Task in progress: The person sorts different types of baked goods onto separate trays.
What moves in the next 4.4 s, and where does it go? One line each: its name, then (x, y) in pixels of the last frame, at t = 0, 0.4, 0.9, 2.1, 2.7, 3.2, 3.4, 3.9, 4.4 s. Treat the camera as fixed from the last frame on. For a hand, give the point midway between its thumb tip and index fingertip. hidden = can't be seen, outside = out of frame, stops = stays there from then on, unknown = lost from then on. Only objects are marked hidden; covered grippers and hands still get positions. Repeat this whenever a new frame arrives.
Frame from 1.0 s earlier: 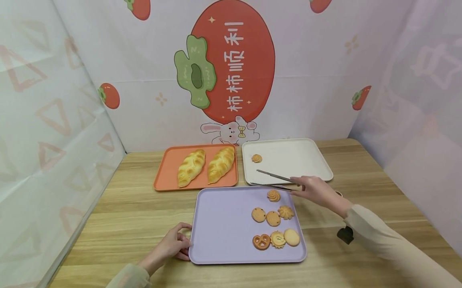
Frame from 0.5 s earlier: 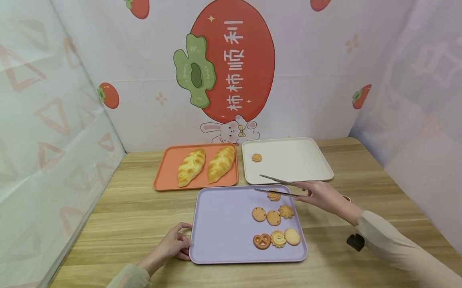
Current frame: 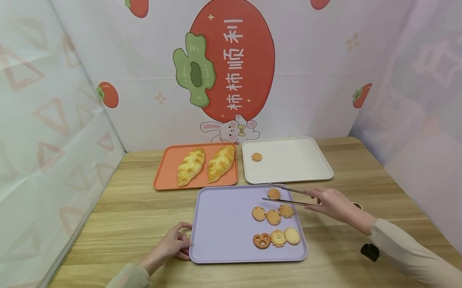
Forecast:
metal tongs: (304, 198) (307, 200) (309, 200) (310, 202) (310, 202) (310, 199) (310, 195) (310, 184) (308, 174)
small swirl cookie: (274, 194) (274, 194) (274, 194) (274, 194) (274, 194) (274, 190) (275, 185) (277, 174) (279, 164)
right hand: (306, 201) (310, 204) (313, 204) (313, 204) (313, 204) (314, 201) (314, 198) (313, 190) (313, 183)

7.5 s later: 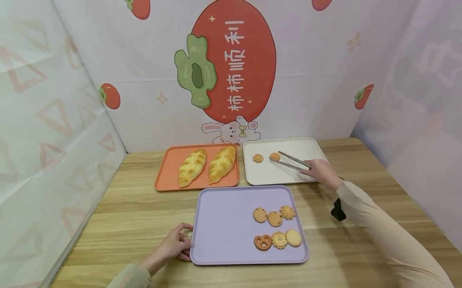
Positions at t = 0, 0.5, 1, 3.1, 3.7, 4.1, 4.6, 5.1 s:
metal tongs: (300, 165) (301, 166) (303, 171) (298, 208) (297, 214) (297, 216) stops
right hand: (303, 168) (304, 172) (306, 176) (303, 211) (300, 218) stops

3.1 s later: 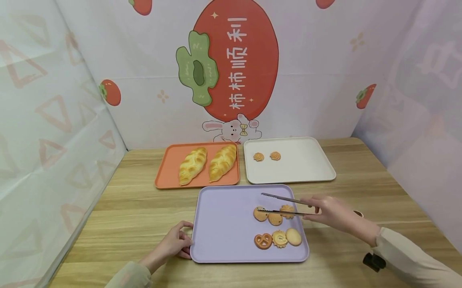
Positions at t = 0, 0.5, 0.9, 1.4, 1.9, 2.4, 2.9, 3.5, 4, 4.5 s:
metal tongs: (299, 207) (298, 214) (298, 215) (298, 217) (298, 217) (297, 216) (299, 212) (304, 201) (309, 192) (314, 182)
round chocolate chip cookie: (261, 214) (261, 214) (261, 214) (261, 214) (260, 213) (260, 211) (262, 206) (266, 193) (273, 182) (280, 173)
right hand: (304, 211) (301, 217) (301, 219) (301, 220) (301, 221) (301, 220) (301, 214) (306, 205) (313, 195) (318, 187)

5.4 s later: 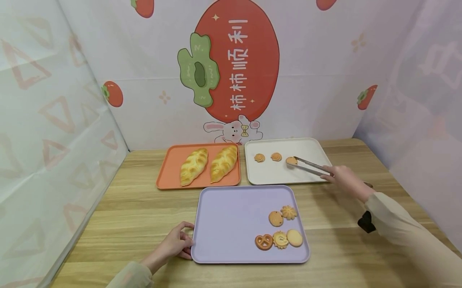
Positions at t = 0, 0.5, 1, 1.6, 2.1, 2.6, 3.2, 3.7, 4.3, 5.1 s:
metal tongs: (320, 170) (321, 167) (321, 165) (320, 165) (321, 167) (322, 169) (323, 174) (319, 182) (310, 199) (303, 221)
right hand: (325, 177) (327, 173) (326, 170) (326, 171) (326, 174) (327, 176) (327, 179) (323, 186) (315, 202) (308, 223)

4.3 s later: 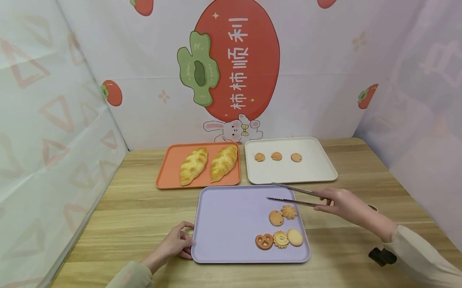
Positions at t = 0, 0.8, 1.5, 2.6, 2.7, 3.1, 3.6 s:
metal tongs: (310, 198) (303, 220) (304, 229) (304, 230) (304, 230) (304, 228) (304, 226)
right hand: (316, 202) (308, 223) (306, 232) (306, 234) (306, 233) stops

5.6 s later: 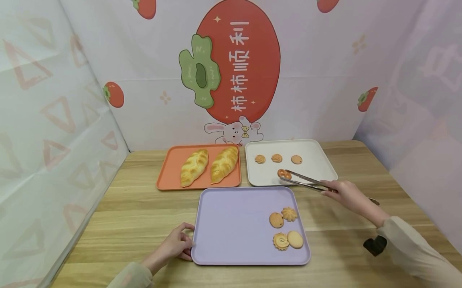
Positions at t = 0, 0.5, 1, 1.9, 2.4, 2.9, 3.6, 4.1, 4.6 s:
metal tongs: (319, 185) (327, 179) (336, 173) (340, 170) (340, 169) (339, 169) (339, 170) (338, 171) (333, 177)
brown pretzel-shaped cookie: (284, 174) (295, 167) (307, 161) (313, 159) stops
right hand: (322, 190) (331, 183) (341, 177) (345, 174) (344, 175) (343, 174) (342, 173) (341, 174) (337, 180)

